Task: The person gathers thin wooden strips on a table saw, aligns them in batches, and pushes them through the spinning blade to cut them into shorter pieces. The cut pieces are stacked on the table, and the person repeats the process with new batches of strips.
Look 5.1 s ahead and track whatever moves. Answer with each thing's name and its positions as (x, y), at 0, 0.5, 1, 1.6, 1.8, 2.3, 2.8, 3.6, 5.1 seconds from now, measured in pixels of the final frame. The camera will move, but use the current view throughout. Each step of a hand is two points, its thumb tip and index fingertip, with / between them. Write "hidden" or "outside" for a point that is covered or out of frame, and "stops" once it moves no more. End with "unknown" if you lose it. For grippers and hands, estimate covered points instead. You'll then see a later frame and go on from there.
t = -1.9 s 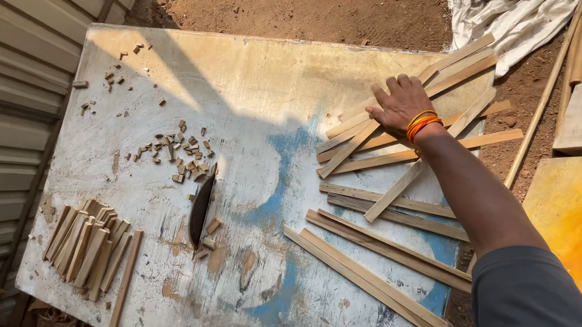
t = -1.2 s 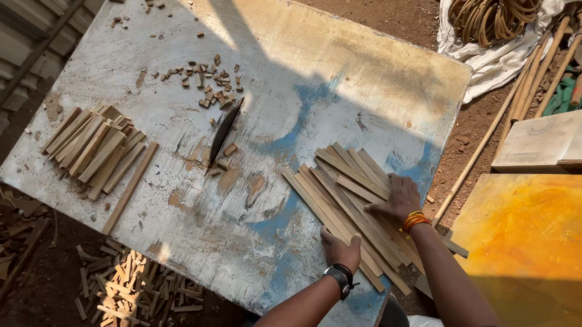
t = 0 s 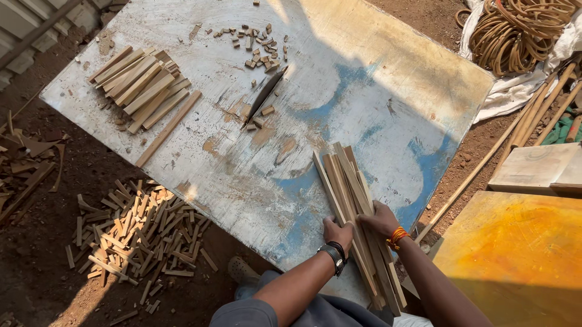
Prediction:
bundle of thin wooden strips: (358, 227) (345, 228) (340, 227) (346, 221) (339, 220) (336, 225) (336, 225) (346, 219) (334, 218)
left hand: (355, 221)/(340, 217) (349, 231)/(329, 223) (338, 225)/(329, 218) (325, 226)/(304, 218) (332, 221)/(314, 209) (321, 219)/(307, 210) (320, 210)/(308, 208) (332, 224)/(313, 206) (327, 225)/(312, 199)
right hand: (354, 216)/(360, 208) (342, 223)/(343, 221) (336, 217)/(336, 214) (336, 212)/(353, 196) (330, 211)/(346, 198) (321, 219)/(342, 205) (324, 216)/(343, 203) (342, 212)/(360, 197) (327, 208)/(343, 190)

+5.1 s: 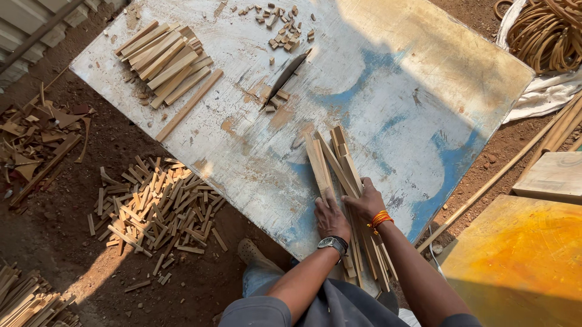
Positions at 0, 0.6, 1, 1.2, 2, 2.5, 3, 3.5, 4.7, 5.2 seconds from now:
left hand: (338, 213)/(325, 186) (337, 212)/(312, 192) (343, 218)/(312, 191) (342, 217)/(310, 191) (350, 211)/(308, 187) (336, 210)/(295, 185) (341, 208)/(298, 185) stops
right hand: (339, 196)/(357, 180) (339, 192)/(350, 180) (349, 187)/(364, 177) (345, 185)/(356, 179) (350, 193)/(363, 180) (339, 203)/(355, 178) (342, 193)/(351, 177) (343, 196)/(355, 182) (340, 186)/(350, 182) (342, 183)/(351, 176)

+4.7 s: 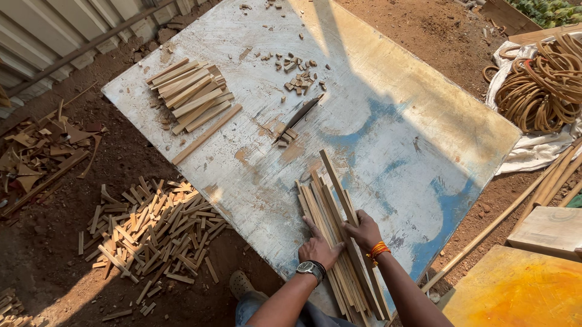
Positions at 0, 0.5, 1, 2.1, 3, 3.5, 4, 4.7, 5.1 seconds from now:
bundle of thin wooden strips: (341, 241) (341, 242) (338, 242) (336, 242) (340, 249) (336, 248) (343, 255) (359, 267) (357, 269)
left hand: (342, 244)/(300, 217) (341, 245)/(300, 216) (338, 245)/(300, 215) (338, 250)/(298, 222) (336, 256)/(301, 226) (335, 262)/(302, 234) (275, 214)/(268, 199) (303, 231)/(303, 208) (287, 259)/(287, 249)
right hand: (342, 222)/(351, 218) (343, 219)/(353, 213) (341, 221)/(350, 213) (348, 224)/(351, 211) (344, 218)/(350, 213) (326, 225)/(339, 205) (330, 279)/(326, 234) (330, 286)/(341, 250) (349, 289)/(348, 278)

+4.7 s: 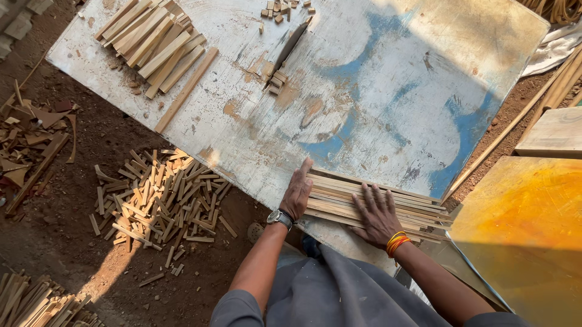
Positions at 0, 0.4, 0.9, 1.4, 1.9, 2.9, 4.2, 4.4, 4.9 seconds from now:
bundle of thin wooden strips: (373, 205) (370, 207) (365, 202) (367, 206) (371, 201) (346, 195) (354, 200) stops
single thin wooden strip: hidden hidden (366, 206) (380, 143) (128, 189) (144, 176) stops
left hand: (311, 180)/(307, 157) (299, 209)/(298, 200) (285, 182)/(288, 179) (346, 231)/(337, 208) (187, 203)/(148, 211) (283, 179)/(279, 178) (298, 206)/(290, 178) (303, 207)/(285, 171) (304, 214)/(304, 154)
right hand: (346, 227)/(352, 192) (364, 226)/(362, 217) (364, 216)/(363, 198) (367, 185)/(366, 165) (374, 232)/(383, 185) (417, 226)/(429, 223) (365, 186)/(360, 175) (365, 194)/(365, 174) (359, 231)/(375, 187)

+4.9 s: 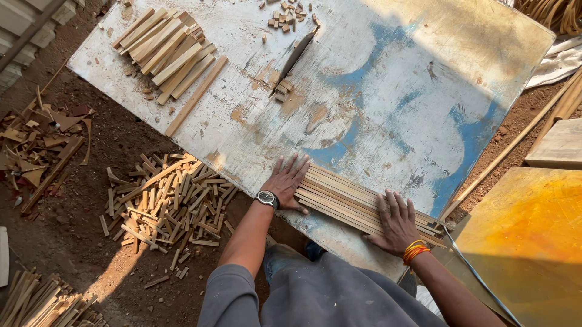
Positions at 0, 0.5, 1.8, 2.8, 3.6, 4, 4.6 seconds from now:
bundle of thin wooden strips: (362, 204) (369, 208) (321, 165) (340, 167) (342, 159) (343, 146) (344, 142)
left hand: (308, 219)/(310, 159) (313, 218)/(313, 161) (193, 219)/(180, 206) (335, 197)/(338, 163) (351, 177)/(353, 148) (353, 157)/(352, 128) (352, 152)/(351, 125)
right hand: (363, 238)/(380, 194) (366, 242)/(393, 201) (311, 191)/(343, 161) (339, 199)/(364, 159) (344, 188)/(364, 152) (347, 179)/(365, 141) (345, 175)/(364, 138)

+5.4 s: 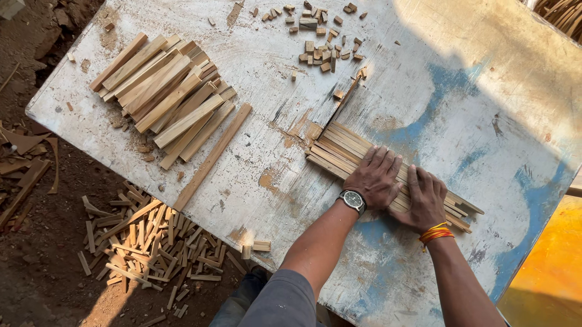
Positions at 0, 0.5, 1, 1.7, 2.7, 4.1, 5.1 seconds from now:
bundle of thin wooden strips: (387, 177) (398, 162) (398, 230) (373, 222) (288, 201) (320, 148) (335, 119)
left hand: (401, 185)/(398, 154) (411, 172)/(408, 141) (353, 270)/(356, 242) (225, 254)/(215, 233) (232, 207)/(250, 145) (260, 155)/(284, 91) (287, 118)/(288, 48)
right hand: (389, 207)/(412, 166) (397, 194)/(421, 155) (393, 258)/(422, 220) (370, 257)/(396, 215) (310, 246)/(345, 202) (348, 201)/(380, 156) (362, 187)/(397, 142)

